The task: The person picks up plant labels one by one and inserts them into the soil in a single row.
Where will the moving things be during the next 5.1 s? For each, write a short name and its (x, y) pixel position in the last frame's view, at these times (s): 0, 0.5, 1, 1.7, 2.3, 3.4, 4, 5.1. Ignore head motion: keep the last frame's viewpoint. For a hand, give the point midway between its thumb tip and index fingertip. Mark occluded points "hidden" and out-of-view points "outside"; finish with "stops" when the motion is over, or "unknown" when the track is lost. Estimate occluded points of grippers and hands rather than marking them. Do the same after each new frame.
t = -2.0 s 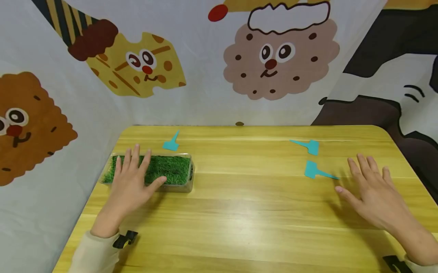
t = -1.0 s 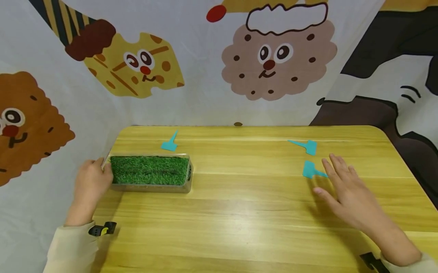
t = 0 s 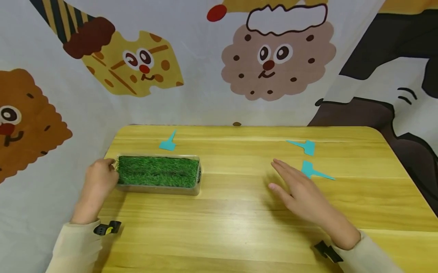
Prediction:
clear tray of artificial grass: (158, 174) (167, 175) (176, 177) (189, 179) (199, 181) (218, 188) (227, 189) (243, 192)
left hand: (112, 166) (121, 168) (130, 168) (143, 169) (155, 169) (174, 178) (183, 180) (194, 191)
right hand: (272, 174) (253, 175) (238, 181) (233, 183) (242, 187) (265, 194) (275, 194) (290, 195)

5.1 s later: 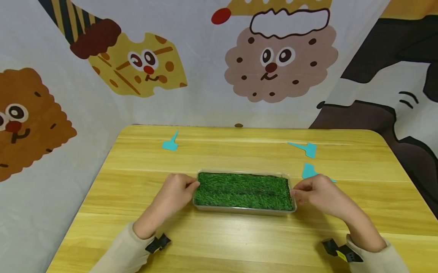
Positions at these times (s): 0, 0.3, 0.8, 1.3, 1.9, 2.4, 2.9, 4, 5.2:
clear tray of artificial grass: (244, 193) (248, 192) (253, 193) stops
teal T-shaped plant label: (171, 143) (171, 143) (171, 143) (171, 143) (171, 143) (171, 143) (171, 143) (174, 140) (179, 150)
left hand: (196, 191) (199, 192) (203, 193) (202, 193) (198, 172) (184, 146) (179, 140) (174, 149) (178, 148)
right hand: (291, 196) (295, 195) (299, 194) stops

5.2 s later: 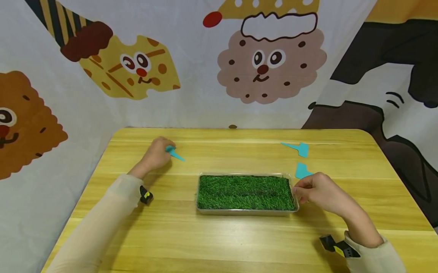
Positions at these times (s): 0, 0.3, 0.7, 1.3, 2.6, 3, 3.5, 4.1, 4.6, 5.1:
teal T-shaped plant label: (173, 152) (173, 153) (173, 152) (176, 147) (178, 147) (186, 152) (196, 159) (205, 170) (209, 177) (209, 181)
left hand: (172, 150) (172, 152) (170, 157) (170, 143) (172, 146) (179, 153) (189, 160) (198, 168) (204, 174) (205, 178)

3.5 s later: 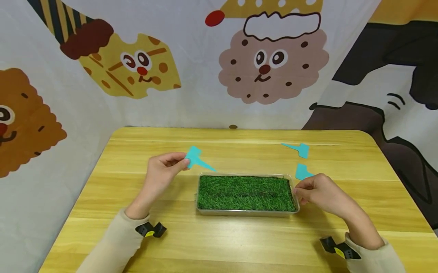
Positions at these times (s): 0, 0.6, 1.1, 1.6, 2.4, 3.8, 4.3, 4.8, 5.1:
teal T-shaped plant label: (196, 159) (206, 170) (209, 177) (210, 181) (215, 186) stops
left hand: (190, 159) (199, 168) (204, 174) (206, 178) (211, 183) (212, 183) (198, 175) (197, 194) (197, 194)

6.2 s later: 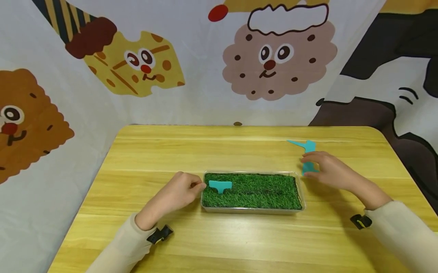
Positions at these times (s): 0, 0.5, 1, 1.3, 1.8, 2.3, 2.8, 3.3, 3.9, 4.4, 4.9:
teal T-shaped plant label: (310, 169) (311, 169) (318, 174) (319, 175) (322, 174) (329, 168) (332, 159) (334, 153) (331, 150) (321, 151) (309, 156)
right hand: (304, 169) (306, 172) (311, 169) (313, 171) (327, 166) (337, 159) (343, 154) (349, 150) (350, 149) (338, 154) (326, 159)

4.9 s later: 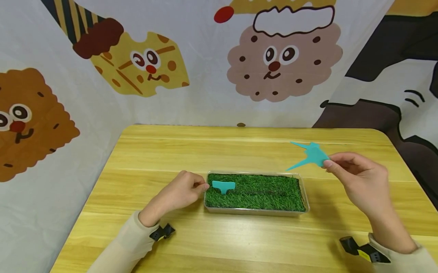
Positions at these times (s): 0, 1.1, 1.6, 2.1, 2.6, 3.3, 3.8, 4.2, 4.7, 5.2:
teal T-shaped plant label: (313, 158) (279, 174) (268, 182) (264, 184) (261, 185) (257, 186) stops
right hand: (330, 161) (295, 177) (283, 183) (278, 183) (273, 185) (269, 186) (269, 187) (267, 186) (276, 179) (298, 156)

